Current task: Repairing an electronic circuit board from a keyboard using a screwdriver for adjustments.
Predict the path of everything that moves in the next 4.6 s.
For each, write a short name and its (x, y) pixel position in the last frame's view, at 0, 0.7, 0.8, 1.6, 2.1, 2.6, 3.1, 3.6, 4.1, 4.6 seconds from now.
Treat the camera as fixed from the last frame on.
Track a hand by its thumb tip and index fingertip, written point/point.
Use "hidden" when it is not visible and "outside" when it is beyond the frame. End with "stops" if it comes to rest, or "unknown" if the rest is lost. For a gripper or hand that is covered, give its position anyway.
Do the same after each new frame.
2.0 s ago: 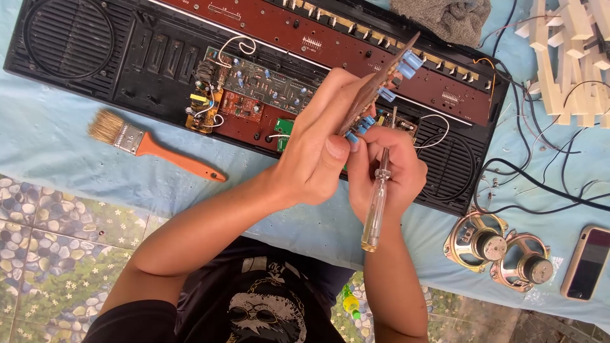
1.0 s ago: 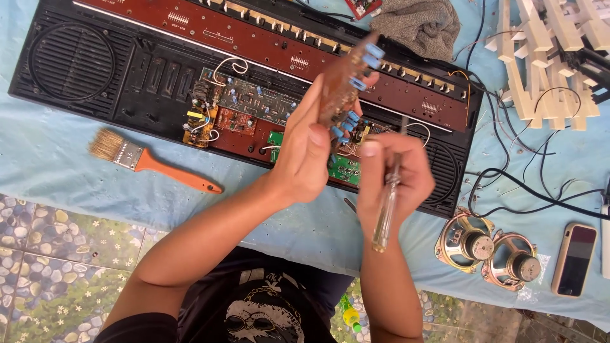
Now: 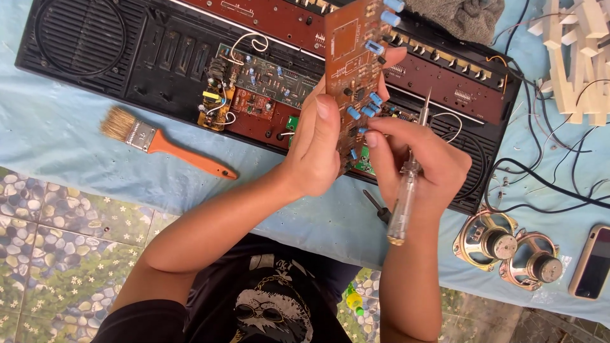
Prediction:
brown circuit board with blue capacitors: (356, 84) (388, 127) (391, 136) (385, 160) (385, 161) (388, 160) (391, 162) stops
clear-handled screwdriver: (409, 176) (475, 186) (481, 185) (476, 172) (472, 169) (469, 167) (473, 172) (486, 197) (487, 183) (491, 189)
left hand: (324, 100)/(391, 62) (358, 105)/(418, 116) (363, 116)/(412, 135) (352, 182)/(364, 149) (354, 183)/(368, 151) (364, 165)/(385, 169) (361, 155)/(373, 179) (361, 181)/(377, 148) (353, 183)/(369, 148) (361, 180)/(379, 150)
right hand: (372, 135)/(379, 123) (528, 209)/(451, 183) (532, 212)/(449, 189) (519, 174)/(519, 126) (511, 161)/(506, 127) (507, 156)/(484, 135) (504, 163)/(508, 127) (498, 201)/(525, 163) (518, 187)/(473, 166) (524, 194)/(479, 176)

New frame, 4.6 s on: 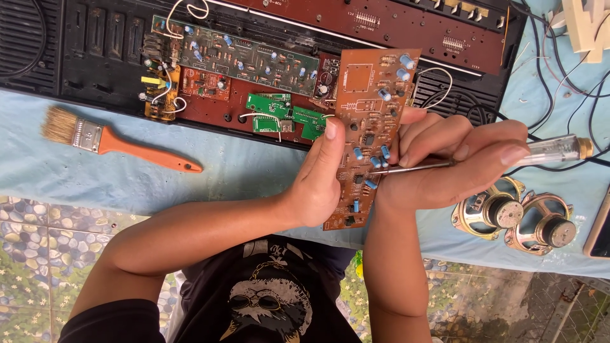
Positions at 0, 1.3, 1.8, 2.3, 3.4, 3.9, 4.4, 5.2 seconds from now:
brown circuit board with blue capacitors: (368, 135) (370, 134) (373, 136) (373, 135) (361, 124) (315, 64) (293, 35) (266, 24)
clear-handled screwdriver: (484, 160) (487, 156) (488, 148) (488, 143) (509, 151) (546, 145) (517, 123) (380, 120)
left hand: (343, 154)/(352, 119) (340, 158)/(351, 123) (337, 162)/(350, 128) (341, 159)/(358, 124) (391, 169)/(404, 96) (366, 80)/(370, 26) (227, 6)/outside (200, 19)/outside
right hand: (526, 166)/(471, 143) (520, 160)/(472, 135) (520, 144)/(474, 127) (510, 130)/(474, 122) (571, 156)/(518, 132) outside/(557, 121) (581, 135)/(496, 113) (337, 93)/(348, 75)

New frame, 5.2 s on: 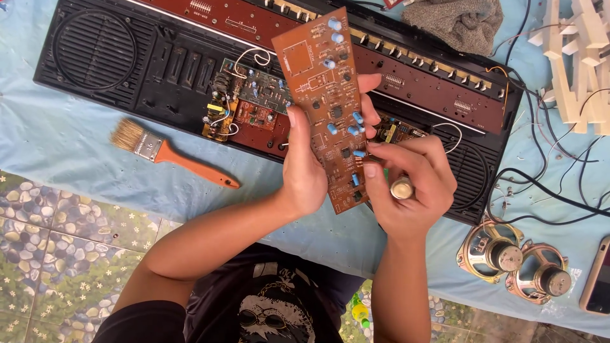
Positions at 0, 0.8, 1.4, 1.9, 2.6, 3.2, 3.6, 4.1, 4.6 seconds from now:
brown circuit board with blue capacitors: (329, 111) (332, 117) (334, 124) (331, 114) (309, 104) (318, 103) (333, 93) (327, 100) (332, 96)
clear-handled screwdriver: (400, 185) (394, 197) (389, 190) (385, 184) (379, 177) (393, 160) (402, 163) (379, 167) (372, 167)
left hand: (289, 106)/(370, 80) (295, 115)/(379, 89) (304, 146)/(376, 102) (305, 134)/(378, 89) (276, 124)/(354, 69) (290, 131)/(360, 68) (308, 118)/(379, 59) (295, 128)/(358, 69) (300, 123)/(374, 67)
right hand: (366, 160)/(378, 148) (367, 164)/(378, 153) (363, 164)/(372, 156) (363, 158)/(372, 151) (354, 152)/(365, 142) (360, 148)/(366, 148) (365, 153)/(378, 140) (363, 143)/(359, 150) (356, 149)/(356, 160)

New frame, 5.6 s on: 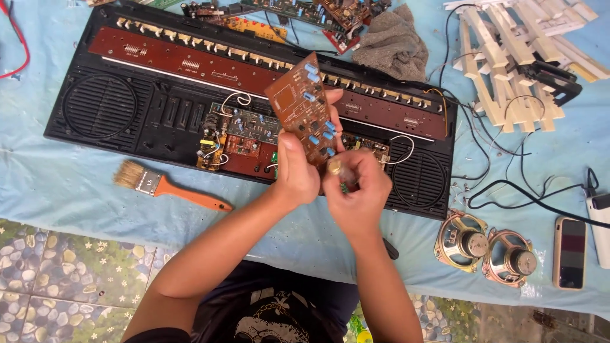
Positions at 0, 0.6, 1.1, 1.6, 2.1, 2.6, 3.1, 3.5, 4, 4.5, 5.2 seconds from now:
brown circuit board with blue capacitors: (306, 116) (308, 121) (289, 118) (300, 122) (291, 120) (296, 144) (306, 150) (315, 148) (301, 137) (329, 144) (343, 154)
clear-handled screwdriver: (341, 171) (340, 181) (432, 167) (461, 60) (384, 192) (358, 195) (343, 197) (348, 189) (438, 193) (418, 222) (416, 225)
left hand: (275, 136)/(337, 94) (278, 138)/(342, 99) (248, 125)/(320, 87) (269, 121)/(330, 94) (256, 123)/(322, 93) (279, 176)/(328, 122) (291, 184)/(338, 138) (297, 181)/(345, 137) (279, 159)/(332, 114) (301, 136)/(358, 123) (316, 142)/(369, 136)
right hand: (336, 163)/(336, 165) (335, 166)/(336, 173) (400, 147)/(396, 155) (440, 51)/(456, 35) (346, 175)/(351, 160) (328, 179)/(337, 172) (333, 183)/(339, 176) (337, 184)/(346, 175) (446, 184)/(424, 188) (431, 226)/(382, 207) (408, 208)/(376, 215)

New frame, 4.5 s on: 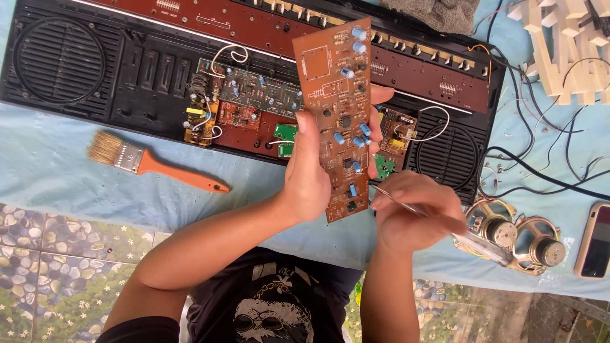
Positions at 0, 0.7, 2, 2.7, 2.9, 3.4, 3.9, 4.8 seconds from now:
brown circuit board with blue capacitors: (339, 121) (357, 134) (361, 136) stops
clear-handled screwdriver: (445, 226) (440, 226) (443, 237) (435, 241) (436, 239) (439, 231) (437, 237) (418, 246)
left hand: (302, 111)/(381, 90) (323, 118)/(394, 109) (326, 119)/(395, 117) (327, 118)/(392, 119) (327, 120)/(391, 118) (328, 117)/(395, 118) (330, 114)/(392, 121) (335, 110)/(396, 117)
right hand: (462, 233)/(400, 201) (434, 206)/(390, 205) (444, 217)/(395, 212) (440, 230)/(388, 215) (442, 228)/(390, 212) (441, 214)/(389, 211) (440, 229)/(389, 215) (413, 235)/(379, 213)

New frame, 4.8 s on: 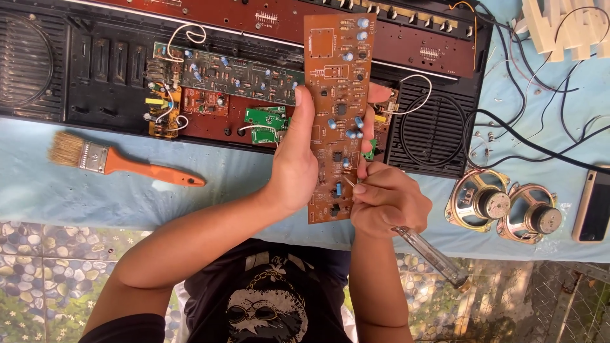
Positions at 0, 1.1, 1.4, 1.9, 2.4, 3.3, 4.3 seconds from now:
brown circuit board with blue capacitors: (336, 116) (338, 117) (332, 100) (364, 107) (297, 88) (305, 101) (295, 145)
clear-handled screwdriver: (405, 232) (425, 224) (461, 199) (474, 197) (445, 229) (355, 189) (348, 199)
left hand: (299, 90)/(372, 92) (298, 89)/(379, 90) (323, 115)/(367, 81) (404, 151)/(413, 132) (244, 73)/(346, 43) (259, 110)/(354, 66) (262, 206)/(352, 105)
right hand: (398, 222)/(365, 197) (436, 218)/(382, 198) (497, 205)/(427, 188) (510, 200)/(440, 175) (442, 163)/(436, 138) (339, 143)/(344, 149) (337, 146)/(331, 163)

